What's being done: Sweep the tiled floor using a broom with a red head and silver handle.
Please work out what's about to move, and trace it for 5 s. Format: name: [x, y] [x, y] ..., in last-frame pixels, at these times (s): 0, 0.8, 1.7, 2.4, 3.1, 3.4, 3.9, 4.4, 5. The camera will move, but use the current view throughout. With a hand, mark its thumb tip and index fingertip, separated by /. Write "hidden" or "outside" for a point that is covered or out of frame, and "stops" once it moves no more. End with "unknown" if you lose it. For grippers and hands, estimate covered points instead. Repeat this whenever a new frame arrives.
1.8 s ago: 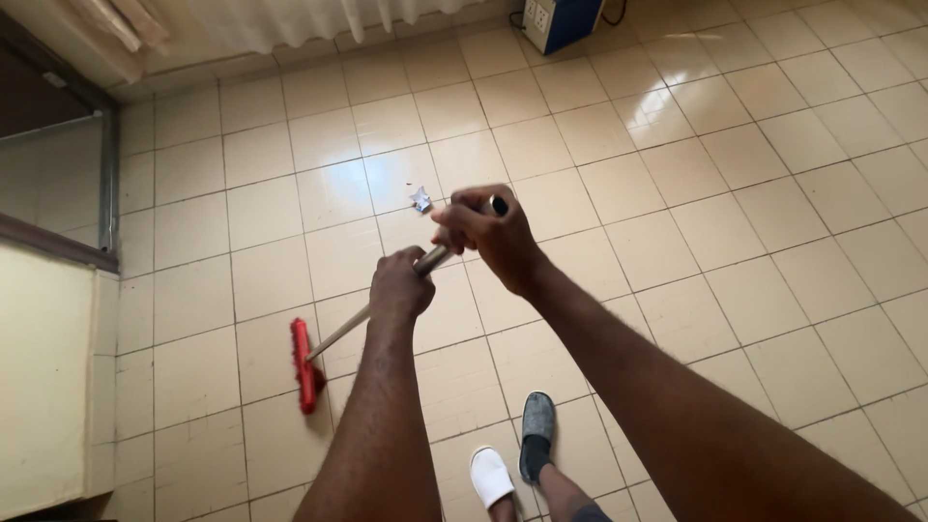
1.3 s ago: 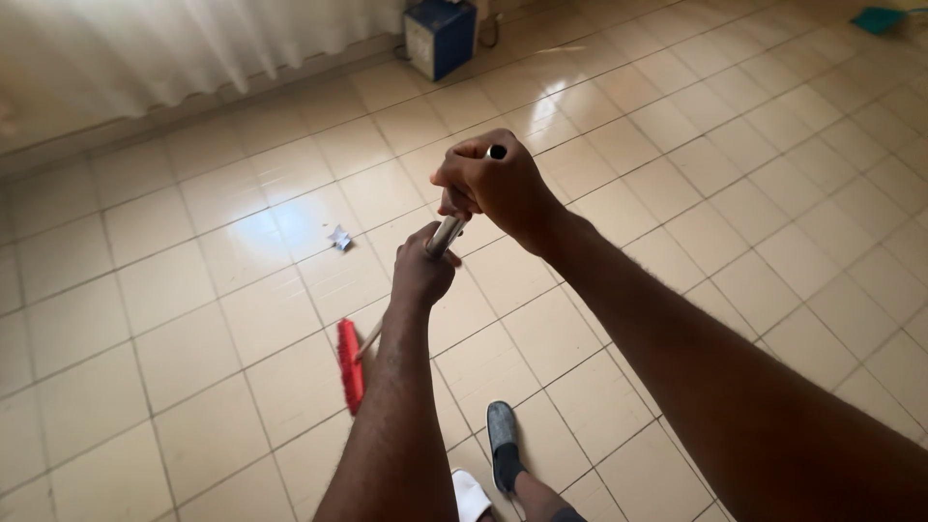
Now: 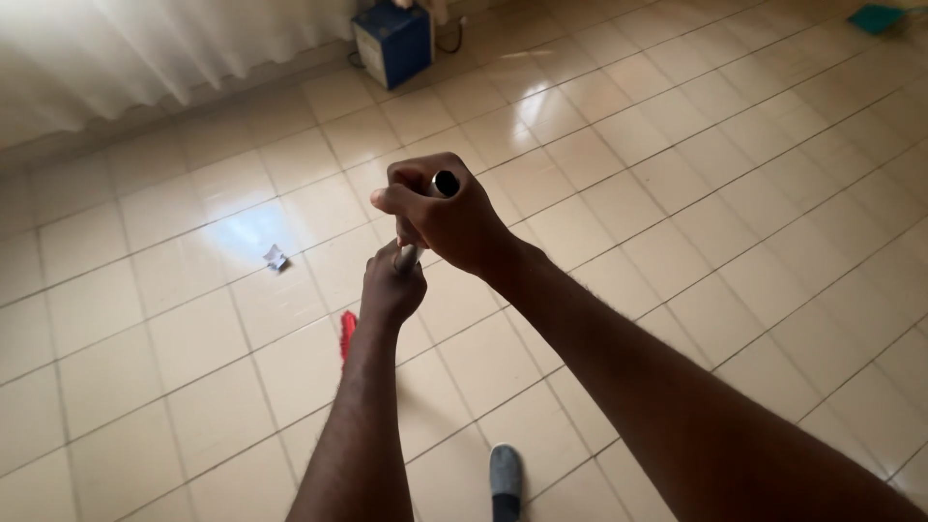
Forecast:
broom with red head and silver handle: [406, 260] [333, 372] [447, 320] [402, 406] [649, 302] [618, 403] outside outside outside
left hand: [408, 259]/[421, 248] [332, 375]/[359, 354] [454, 294]/[457, 285] [401, 391]/[418, 381] [610, 279]/[598, 274] [590, 359]/[570, 353] [512, 490]/[520, 479] [648, 518]/[652, 495] outside
right hand: [377, 195]/[419, 217] [309, 340]/[349, 360] [388, 305]/[443, 316] [395, 395]/[431, 420] [722, 292]/[757, 302] [685, 415]/[718, 418] outside outside outside

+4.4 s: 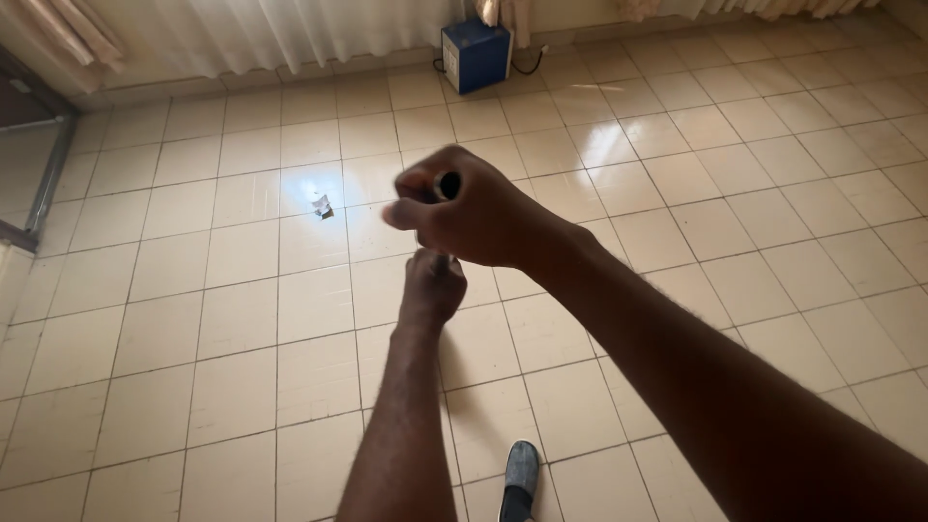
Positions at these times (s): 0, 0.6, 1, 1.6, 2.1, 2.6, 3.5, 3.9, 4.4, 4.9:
broom with red head and silver handle: [448, 261] [368, 435] [323, 485] [490, 430] [497, 477] [552, 458] outside outside outside outside
left hand: [448, 258]/[462, 254] [375, 414]/[396, 405] [352, 448]/[358, 449] [513, 387]/[507, 369] [479, 435]/[481, 421] [529, 427]/[546, 418] outside outside outside outside
right hand: [389, 215]/[441, 221] [323, 442]/[380, 462] [292, 499]/outside [452, 455]/[498, 453] [524, 509]/[549, 518] [585, 448]/[627, 470] outside outside outside outside

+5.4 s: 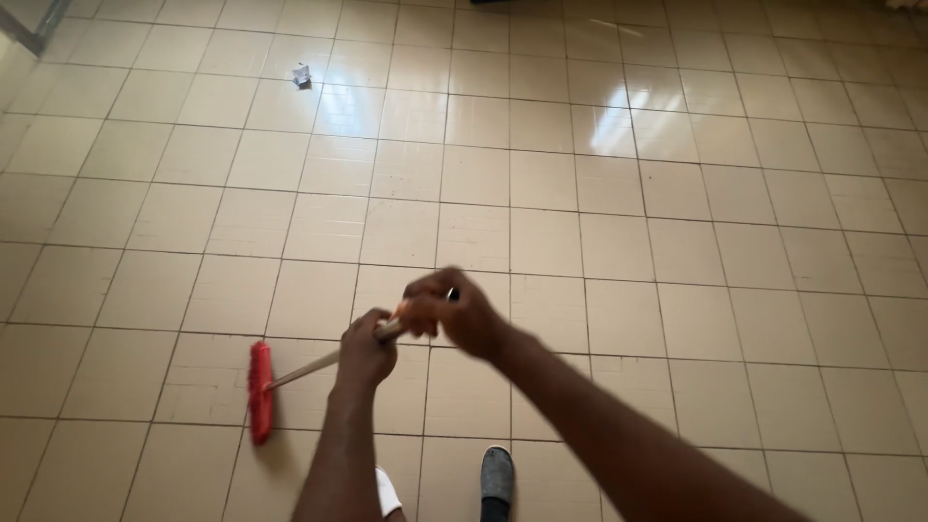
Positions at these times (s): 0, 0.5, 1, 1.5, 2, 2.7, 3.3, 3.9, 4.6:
broom with red head and silver handle: [384, 331] [457, 296] [310, 496] outside outside outside [685, 476] [651, 476] [609, 365]
left hand: [391, 330]/[390, 320] [451, 292]/[453, 286] [337, 438]/[331, 426] [355, 512]/[371, 494] outside/[433, 510] outside/[422, 509] [637, 426]/[643, 411] [585, 437]/[591, 419] [566, 351]/[586, 345]
right hand: [402, 305]/[419, 328] [454, 262]/[502, 286] outside outside outside outside [769, 508]/outside [783, 520]/outside [666, 331]/[721, 358]

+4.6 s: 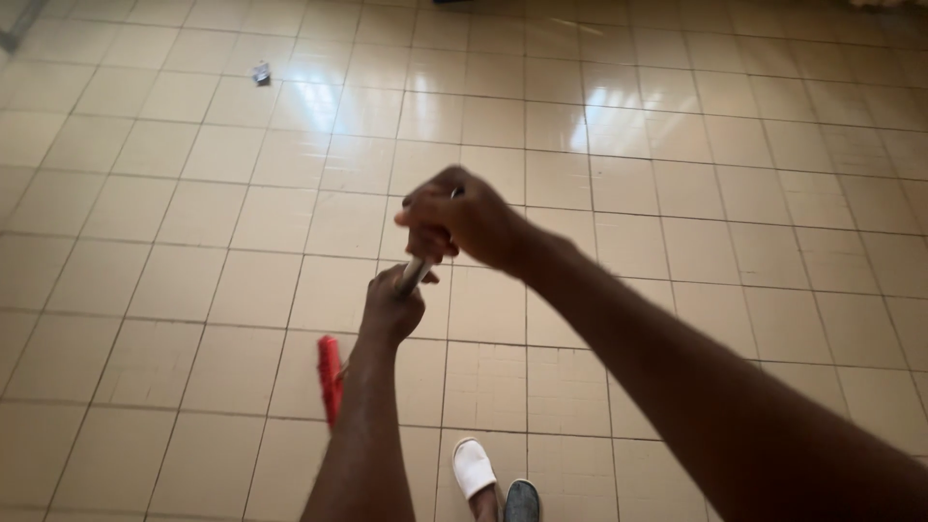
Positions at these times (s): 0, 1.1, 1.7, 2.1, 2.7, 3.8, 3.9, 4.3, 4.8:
broom with red head and silver handle: [410, 277] [447, 291] [589, 181] [665, 196] [453, 433] [555, 354] [558, 340] [567, 310] [660, 227]
left hand: [407, 282]/[430, 277] [434, 299]/[421, 293] [557, 204]/[565, 190] [615, 205]/[616, 211] [429, 414]/[432, 407] [536, 307]/[528, 317] [534, 292]/[520, 288] [546, 296]/[521, 289] [620, 242]/[617, 231]
right hand: [400, 215]/[447, 238] [466, 248]/[505, 264] [621, 104]/[657, 122] [734, 125]/[778, 144] [485, 434]/[519, 445] [539, 402]/[621, 395] [574, 384]/[632, 369] [662, 263]/[666, 272] [723, 166]/[747, 184]

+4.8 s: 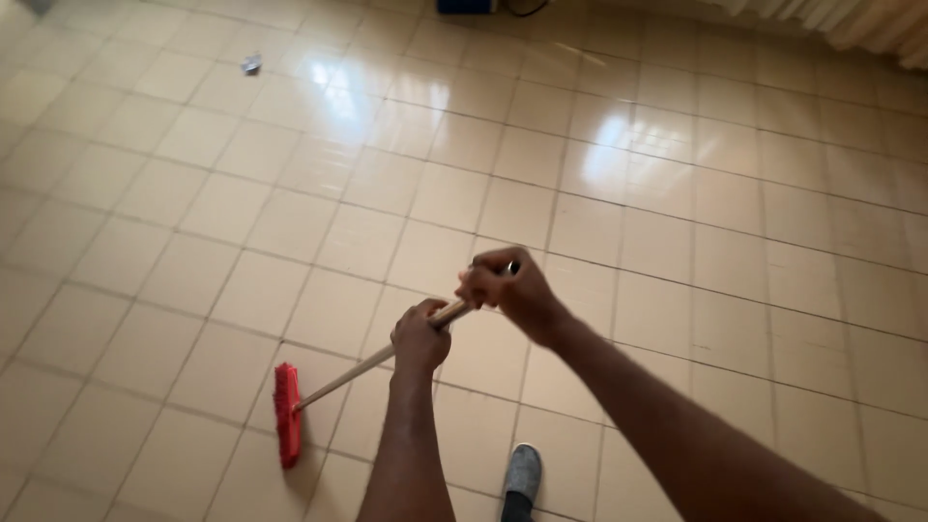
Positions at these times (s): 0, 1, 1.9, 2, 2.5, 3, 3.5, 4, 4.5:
broom with red head and silver handle: [442, 318] [501, 242] [229, 305] [234, 284] [231, 176] [212, 145] [275, 149] [306, 29] [117, 6]
left hand: [440, 318]/[440, 304] [508, 236]/[514, 249] [267, 305]/[266, 281] [277, 283]/[277, 259] [284, 181]/[299, 179] [250, 167]/[265, 154] [298, 178]/[307, 171] [352, 54]/[356, 69] [198, 54]/[201, 72]
right hand: [462, 275]/[481, 300] [446, 150]/[516, 188] [179, 264]/[208, 297] [179, 225]/[202, 261] [83, 84]/[144, 125] [105, 37]/[154, 85] [248, 76]/[266, 104] outside outside

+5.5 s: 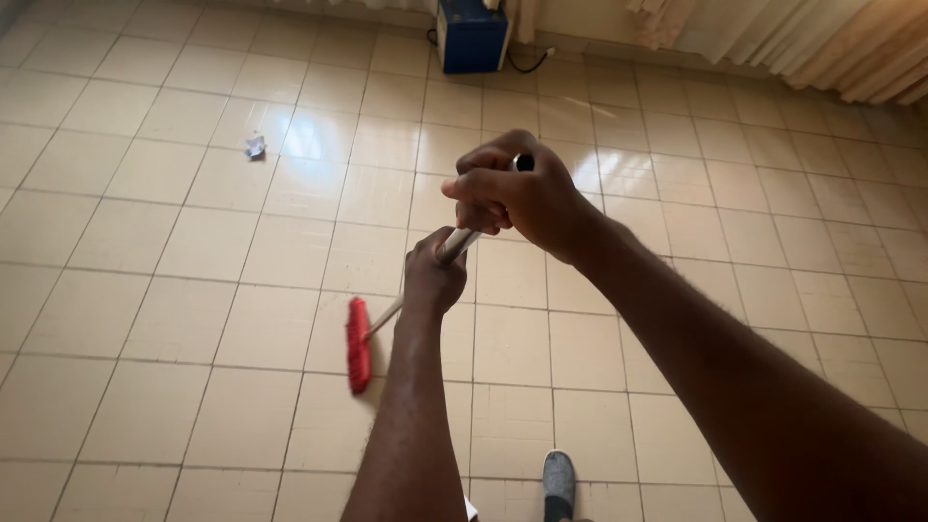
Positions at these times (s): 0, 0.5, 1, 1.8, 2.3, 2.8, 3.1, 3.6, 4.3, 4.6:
broom with red head and silver handle: [451, 248] [432, 202] [358, 303] [495, 130] [511, 100] [452, 212] [523, 143] [520, 110] [243, 270] [245, 275]
left hand: [461, 245]/[461, 242] [451, 191]/[452, 195] [353, 309]/[344, 299] [488, 144]/[490, 147] [480, 132]/[477, 131] [431, 238]/[433, 230] [506, 167]/[505, 146] [513, 126]/[507, 147] [259, 286]/[261, 269] [265, 289]/[272, 265]
right hand: [452, 187]/[494, 206] [364, 118]/[444, 135] [379, 276]/[402, 295] [489, 54]/[522, 47] outside/[555, 14] [483, 137]/[501, 156] [548, 44]/[566, 62] outside/[549, 15] [225, 210]/[244, 229] [208, 223]/[231, 242]

